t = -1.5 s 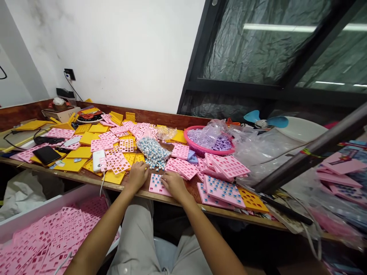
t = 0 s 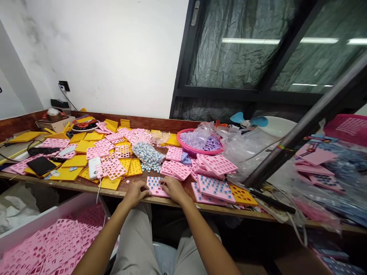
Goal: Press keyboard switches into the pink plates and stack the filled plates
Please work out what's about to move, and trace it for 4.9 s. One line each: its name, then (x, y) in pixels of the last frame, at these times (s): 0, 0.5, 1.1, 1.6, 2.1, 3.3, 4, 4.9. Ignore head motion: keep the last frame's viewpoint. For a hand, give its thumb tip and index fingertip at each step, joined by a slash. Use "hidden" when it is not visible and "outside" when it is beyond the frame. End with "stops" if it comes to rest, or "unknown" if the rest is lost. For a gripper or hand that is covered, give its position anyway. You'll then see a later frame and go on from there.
left hand: (151, 191)/(148, 191) (151, 192)/(149, 191) (153, 201)/(157, 192) (150, 160)/(146, 156) (146, 151)/(136, 143) (153, 169)/(154, 167) (158, 160)/(159, 159) (161, 192)/(158, 190)
right hand: (163, 185)/(158, 184) (164, 186)/(158, 185) (160, 190)/(156, 185) (163, 188)/(161, 181) (160, 159)/(161, 155) (162, 173)/(161, 172) (158, 171)/(157, 171) (163, 174)/(162, 172)

